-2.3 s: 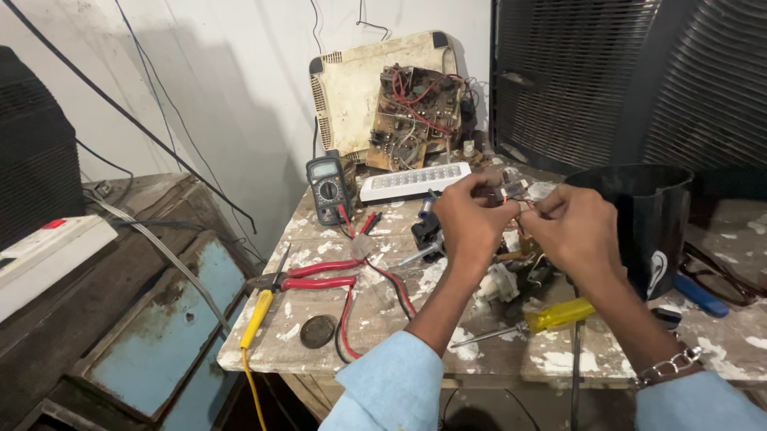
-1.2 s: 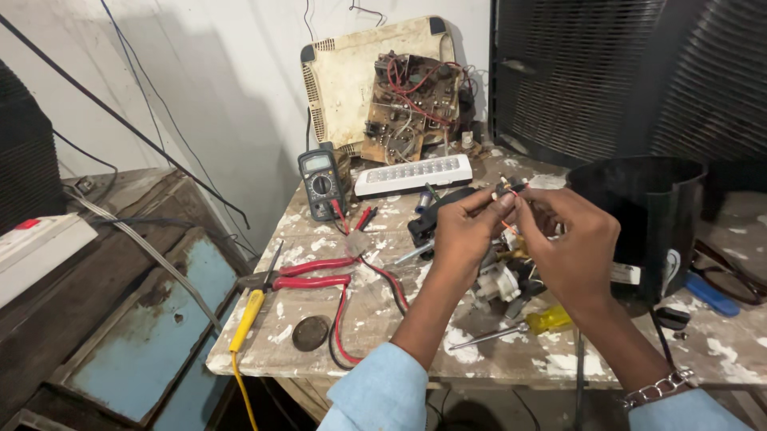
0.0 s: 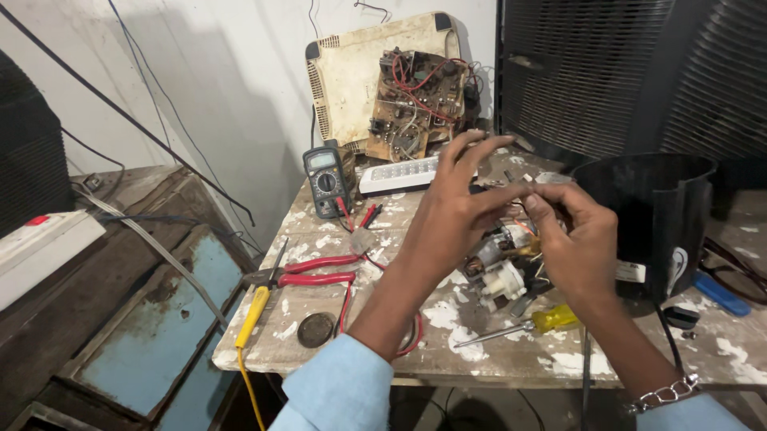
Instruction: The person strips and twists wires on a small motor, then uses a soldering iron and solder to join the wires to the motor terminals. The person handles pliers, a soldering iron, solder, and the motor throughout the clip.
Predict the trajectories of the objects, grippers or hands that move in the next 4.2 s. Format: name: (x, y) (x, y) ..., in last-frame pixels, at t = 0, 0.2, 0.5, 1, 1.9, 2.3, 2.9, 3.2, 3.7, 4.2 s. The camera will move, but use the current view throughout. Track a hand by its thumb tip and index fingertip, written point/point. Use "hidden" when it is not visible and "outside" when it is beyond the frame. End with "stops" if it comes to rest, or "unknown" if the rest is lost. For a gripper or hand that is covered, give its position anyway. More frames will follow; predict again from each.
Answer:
left hand: (506, 213)/(530, 187) (504, 205)/(524, 186) (505, 207)/(505, 195) (507, 203)/(506, 193) (496, 192)/(500, 219) (489, 203)/(502, 192) (491, 205)/(493, 209) (487, 172)/(482, 169) (495, 181)/(508, 178) (497, 184)/(512, 173)
right hand: (529, 199)/(527, 194) (527, 201)/(524, 199) (522, 203)/(522, 200) (520, 208)/(519, 202) (511, 207)/(517, 203) (517, 207)/(519, 203) (508, 211)/(512, 204) (512, 209)/(516, 205) (532, 200)/(533, 196) (526, 202)/(527, 195)

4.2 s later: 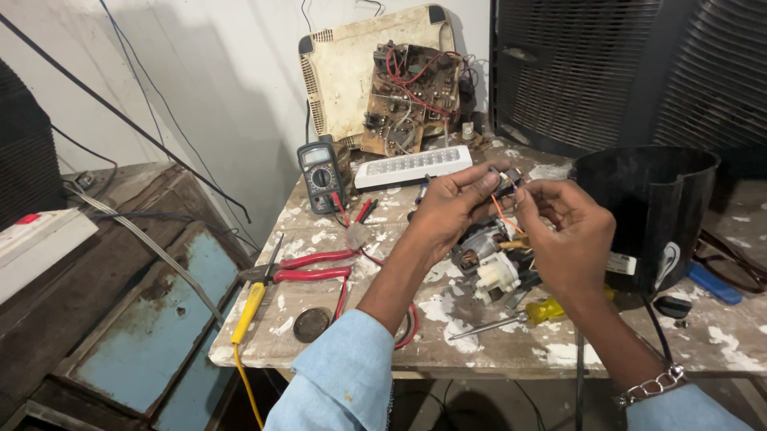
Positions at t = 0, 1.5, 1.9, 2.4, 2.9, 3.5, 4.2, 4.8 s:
left hand: (492, 177)/(507, 167) (503, 185)/(508, 155) (494, 196)/(510, 174) (505, 191)/(506, 182) (479, 209)/(485, 189) (485, 210)/(487, 193) (498, 205)/(489, 198) (493, 205)/(487, 195)
right hand: (521, 195)/(522, 188) (524, 190)/(523, 188) (522, 189)/(520, 186) (514, 193)/(515, 193) (508, 200)/(510, 193) (506, 196)/(508, 196) stops

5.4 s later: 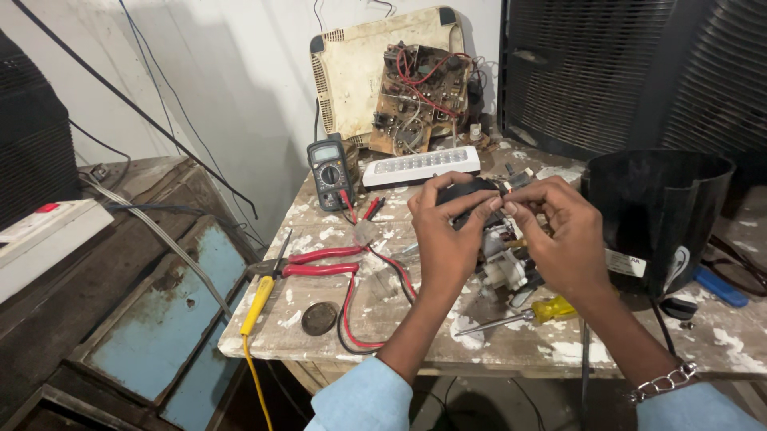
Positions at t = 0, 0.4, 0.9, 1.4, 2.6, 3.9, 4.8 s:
left hand: (498, 204)/(492, 193) (496, 203)/(496, 195) (494, 198)/(501, 193) (493, 198)/(498, 193) (496, 181)/(500, 170) (497, 183)/(501, 169) (503, 187)/(501, 172)
right hand: (508, 208)/(507, 202) (511, 207)/(509, 203) (514, 203)/(513, 200) (516, 204)/(516, 197) (523, 197)/(526, 196) (526, 197)/(528, 194) (528, 192)/(534, 182)

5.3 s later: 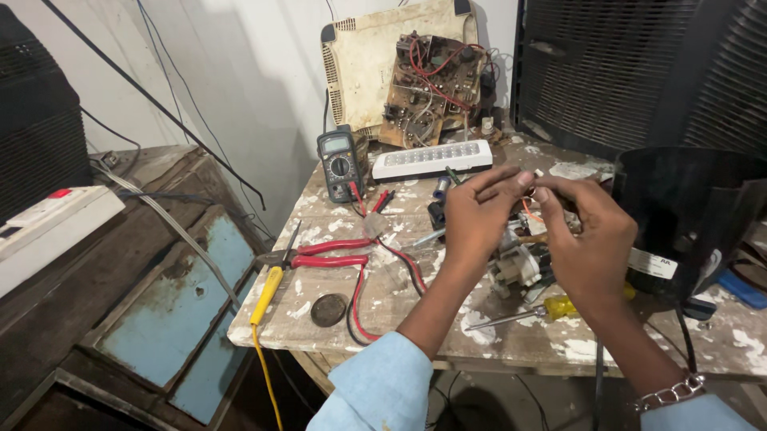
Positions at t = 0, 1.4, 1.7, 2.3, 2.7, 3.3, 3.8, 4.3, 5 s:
yellow soldering iron: (273, 279) (273, 279) (279, 280) (301, 266) (309, 259) (498, 269) (611, 339) (557, 339) (559, 344)
small black rotary switch with wires: (531, 182) (559, 201) stops
left hand: (526, 176)/(519, 171) (445, 271)/(445, 258) (293, 299)/(281, 289) (309, 287)/(291, 285) (312, 300)/(306, 290) (472, 350)/(468, 312) (495, 300)/(494, 292) (456, 288)/(456, 282) (447, 287)/(444, 282)
right hand: (540, 192)/(543, 180) (469, 276)/(476, 263) (385, 300)/(384, 290) (338, 294)/(343, 289) (325, 286)/(316, 289) (480, 299)/(468, 291) (582, 367)/(587, 347) (549, 375)/(565, 347) (547, 375)/(568, 346)

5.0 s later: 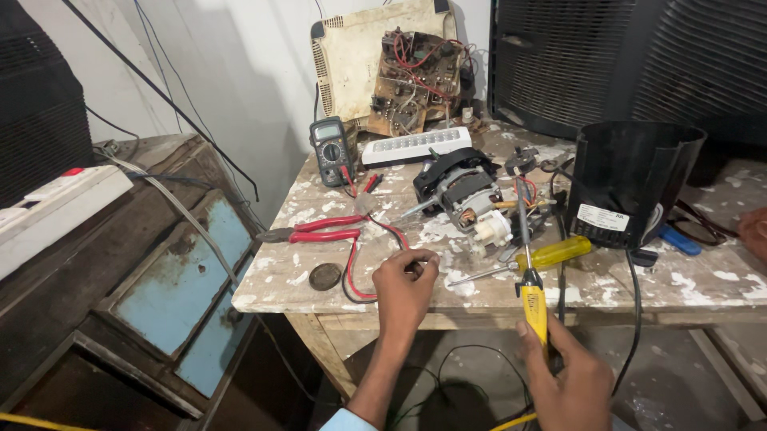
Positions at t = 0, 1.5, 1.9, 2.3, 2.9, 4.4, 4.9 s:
yellow soldering iron: (533, 300) (535, 302) (540, 300) (545, 302) (611, 297) (584, 321) (576, 320)
left hand: (434, 258)/(431, 255) (429, 262)/(427, 260) (428, 264)/(426, 261) (438, 263)/(436, 259) (541, 212)/(524, 198) (526, 220)/(545, 194) (525, 216)/(542, 193)
right hand: (524, 330)/(542, 306) (525, 331)/(542, 308) (531, 331)/(550, 309) (534, 332)/(547, 310) (582, 326)/(597, 306) (569, 355)/(585, 338) (563, 352)/(578, 332)

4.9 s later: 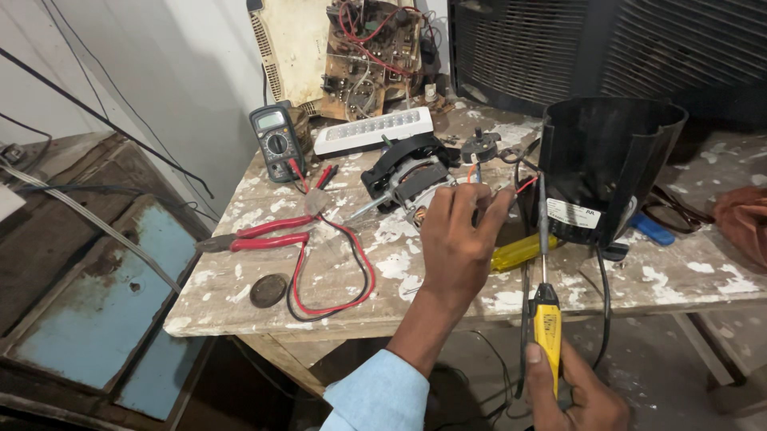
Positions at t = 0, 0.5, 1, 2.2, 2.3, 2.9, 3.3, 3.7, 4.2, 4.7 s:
yellow soldering iron: (548, 318) (544, 319) (547, 314) (548, 318) (547, 319) (547, 321) (539, 318) (514, 314) (392, 293) (376, 297)
left hand: (489, 210)/(505, 186) (489, 214)/(504, 186) (488, 209)/(506, 186) (489, 215)/(507, 188) (489, 213)/(506, 187) (489, 213)/(508, 187) (490, 218)/(503, 193) (433, 248)/(432, 229) (288, 311)/(242, 280) (307, 303)/(274, 272)
right hand: (535, 350)/(551, 326) (531, 353)/(546, 325) (535, 348)/(546, 328) (534, 348)/(550, 332) (533, 349)/(549, 333) (534, 349)/(550, 332) (528, 356)/(544, 329) (508, 351)/(523, 317) (410, 334)/(418, 289) (399, 323)/(396, 285)

